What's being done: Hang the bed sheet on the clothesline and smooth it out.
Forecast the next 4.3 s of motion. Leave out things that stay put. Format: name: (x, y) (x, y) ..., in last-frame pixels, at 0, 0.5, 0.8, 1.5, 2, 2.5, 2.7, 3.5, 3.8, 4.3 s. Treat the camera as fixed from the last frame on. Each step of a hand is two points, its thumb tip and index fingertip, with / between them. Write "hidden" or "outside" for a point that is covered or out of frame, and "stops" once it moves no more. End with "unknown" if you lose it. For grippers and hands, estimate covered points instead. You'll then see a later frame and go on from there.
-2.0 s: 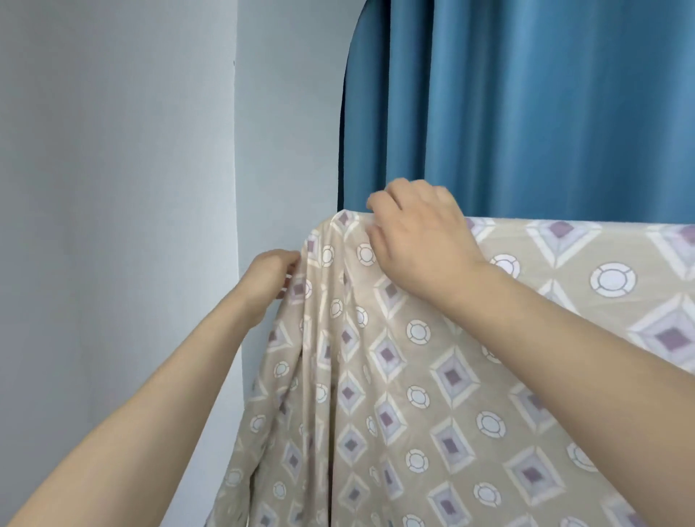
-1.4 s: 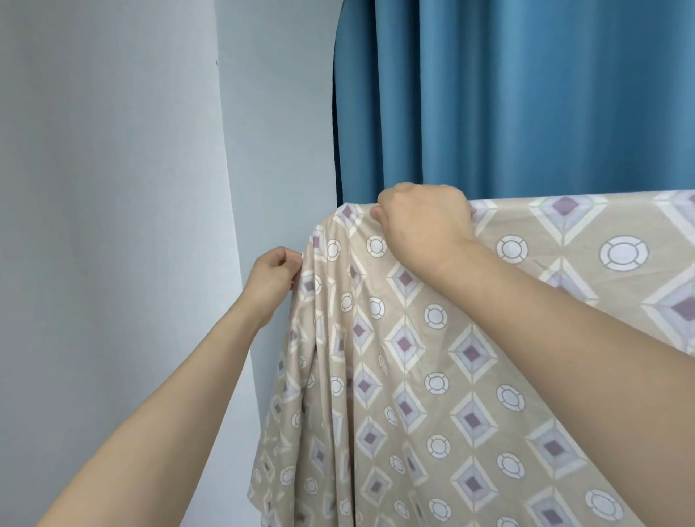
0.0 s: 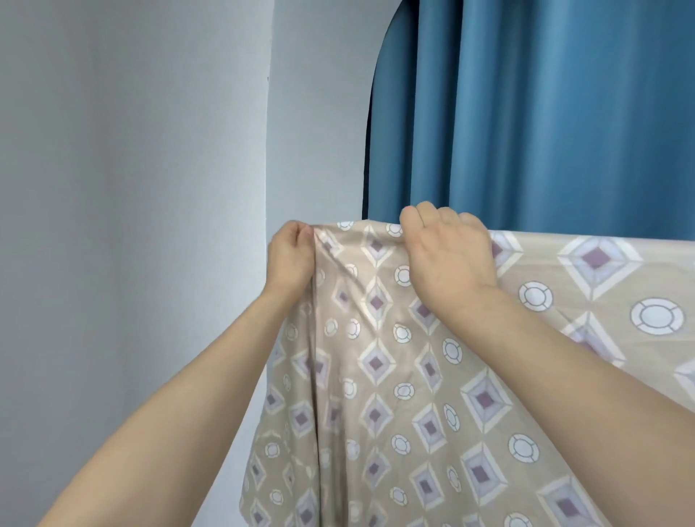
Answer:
beige diamond-patterned bed sheet: (456, 391) (485, 399) (543, 403) (635, 436) (677, 441) outside outside outside outside hidden
left hand: (305, 227)/(313, 238) (350, 224)/(357, 241) (413, 203)/(420, 223) (473, 227)/(473, 244) (583, 203)/(577, 230) (555, 237)/(550, 267) outside outside outside unknown
right hand: (435, 251)/(418, 234) (422, 221)/(444, 232) (569, 216)/(614, 275) (580, 227)/(626, 254) (684, 211)/outside outside outside outside unknown

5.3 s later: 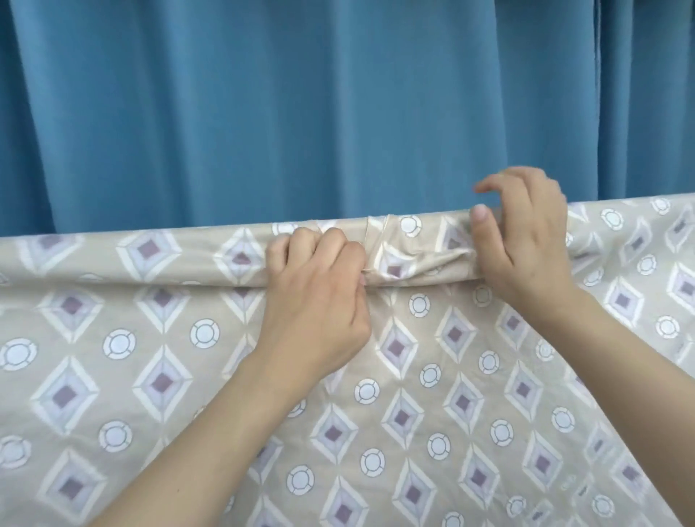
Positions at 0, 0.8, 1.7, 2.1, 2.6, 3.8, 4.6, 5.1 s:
beige diamond-patterned bed sheet: (364, 375) (392, 366) (386, 348) (399, 376) (349, 396) (93, 440) outside outside
left hand: (349, 276)/(349, 280) (408, 219)/(369, 210) (391, 185)/(344, 239) (436, 406)/(402, 333) (353, 490)/(347, 421) outside outside outside
right hand: (479, 202)/(478, 191) (479, 184)/(504, 231) (452, 180)/(496, 228) (484, 182)/(507, 232) (400, 416)/(406, 369) outside outside outside

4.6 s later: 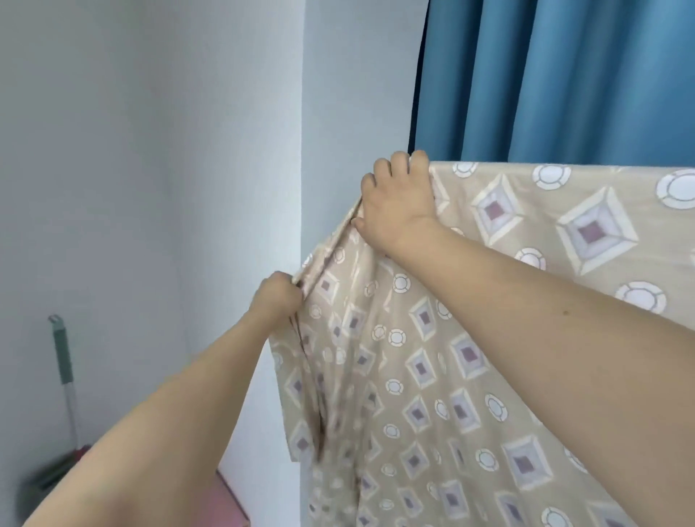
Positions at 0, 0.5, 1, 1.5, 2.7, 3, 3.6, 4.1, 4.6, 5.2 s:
beige diamond-patterned bed sheet: (478, 359) (415, 355) (378, 361) (342, 362) (346, 378) (369, 368) (359, 394) (354, 380) (363, 384) (357, 402)
left hand: (288, 292)/(292, 300) (267, 339)/(264, 331) (176, 344)/(172, 345) (126, 309)/(126, 315) (224, 327)/(227, 349) (278, 353)/(277, 365) (263, 385)/(268, 391) (238, 352)/(253, 336) (265, 364)/(259, 377) (153, 391)/(163, 379)
right hand: (362, 202)/(378, 177) (337, 219)/(347, 202) (310, 251)/(304, 252) (286, 256)/(279, 251) (297, 254)/(292, 264) (309, 268)/(287, 282) (250, 324)/(254, 334) (260, 306)/(277, 299) (256, 265)/(252, 274) (246, 312)/(258, 298)

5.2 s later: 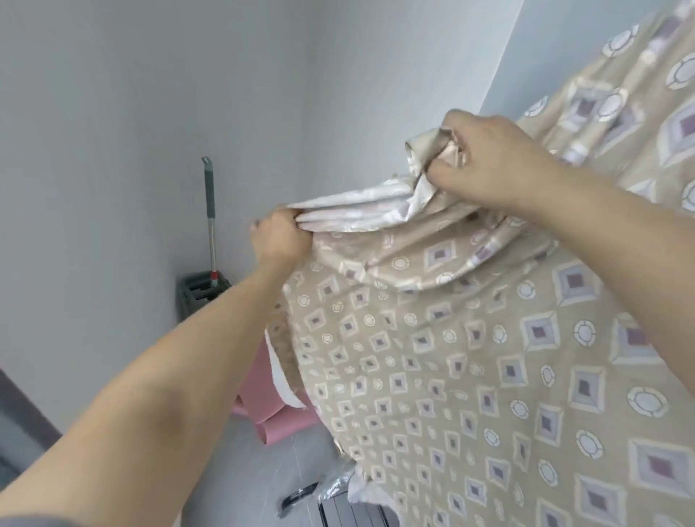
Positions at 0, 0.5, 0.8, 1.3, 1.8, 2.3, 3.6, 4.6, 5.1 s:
beige diamond-patterned bed sheet: (510, 304) (491, 316) (494, 321) (482, 326) (529, 336) outside outside outside outside
left hand: (296, 231)/(303, 223) (303, 248)/(279, 230) (300, 246)/(292, 255) (243, 237)/(247, 238) (290, 252)/(297, 252) (557, 204)/(522, 197) (559, 185)/(531, 200) (526, 89)/(534, 99) outside
right hand: (431, 158)/(445, 148) (481, 131)/(491, 119) (494, 113)/(511, 98) (443, 211)/(423, 199) (470, 219)/(448, 166) (665, 146)/outside (686, 169)/outside outside outside

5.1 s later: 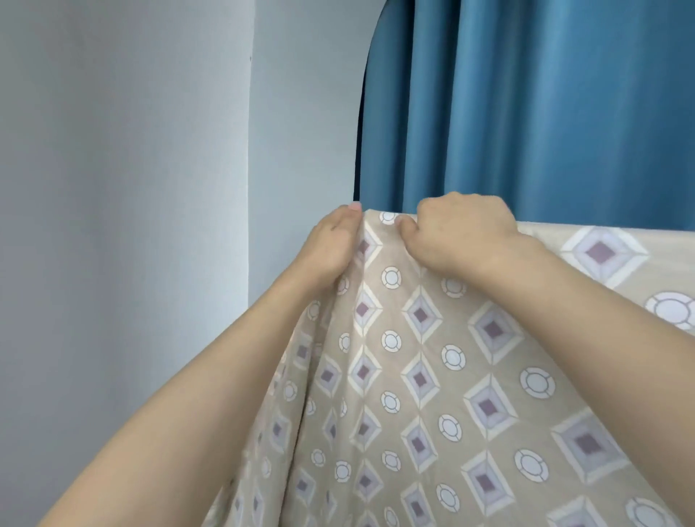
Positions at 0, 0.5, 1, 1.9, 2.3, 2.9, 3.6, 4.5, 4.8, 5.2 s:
beige diamond-patterned bed sheet: (456, 380) (519, 372) (540, 374) (600, 400) (602, 392) (667, 419) outside outside outside outside
left hand: (352, 205)/(354, 235) (411, 192)/(405, 220) (431, 177)/(427, 207) (556, 188)/(570, 210) (600, 192)/(600, 218) outside outside outside outside unknown
right hand: (408, 209)/(436, 232) (495, 213)/(496, 228) (584, 196)/(584, 218) outside outside outside outside outside unknown

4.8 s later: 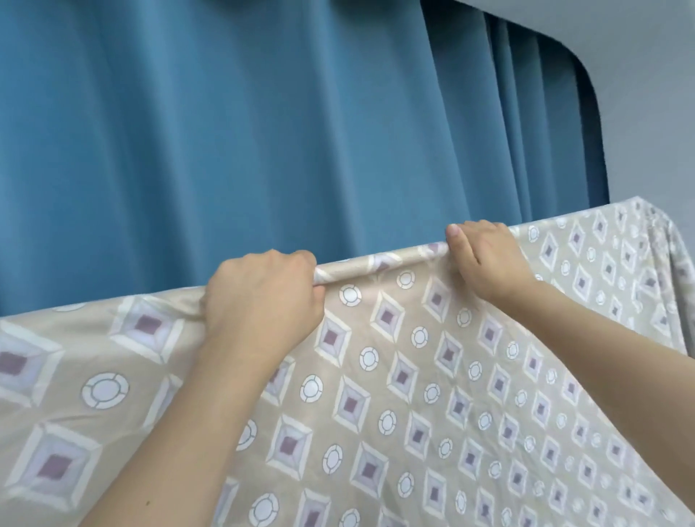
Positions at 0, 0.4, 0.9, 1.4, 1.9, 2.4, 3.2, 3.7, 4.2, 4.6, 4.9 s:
beige diamond-patterned bed sheet: (380, 391) (408, 389) (438, 369) (466, 350) (489, 347) (512, 345) (542, 340) (540, 329) (575, 317) (574, 319) (566, 323)
left hand: (309, 267)/(290, 282) (416, 251)/(380, 267) (396, 258)/(402, 257) (476, 231)/(461, 240) (535, 222)/(511, 233) (549, 223)/(560, 206) (572, 247)/(555, 237) (631, 224)/(609, 201) (609, 210)/(629, 205) (605, 213)/(622, 207) (640, 205)/(627, 197)
right hand: (451, 223)/(455, 255) (449, 238)/(444, 244) (507, 215)/(509, 240) (522, 226)/(516, 224) (546, 225)/(544, 219) (576, 242)/(608, 203) (603, 247)/(597, 247) (666, 215)/(668, 238) (655, 217)/(662, 231) (656, 258)/(659, 278) outside

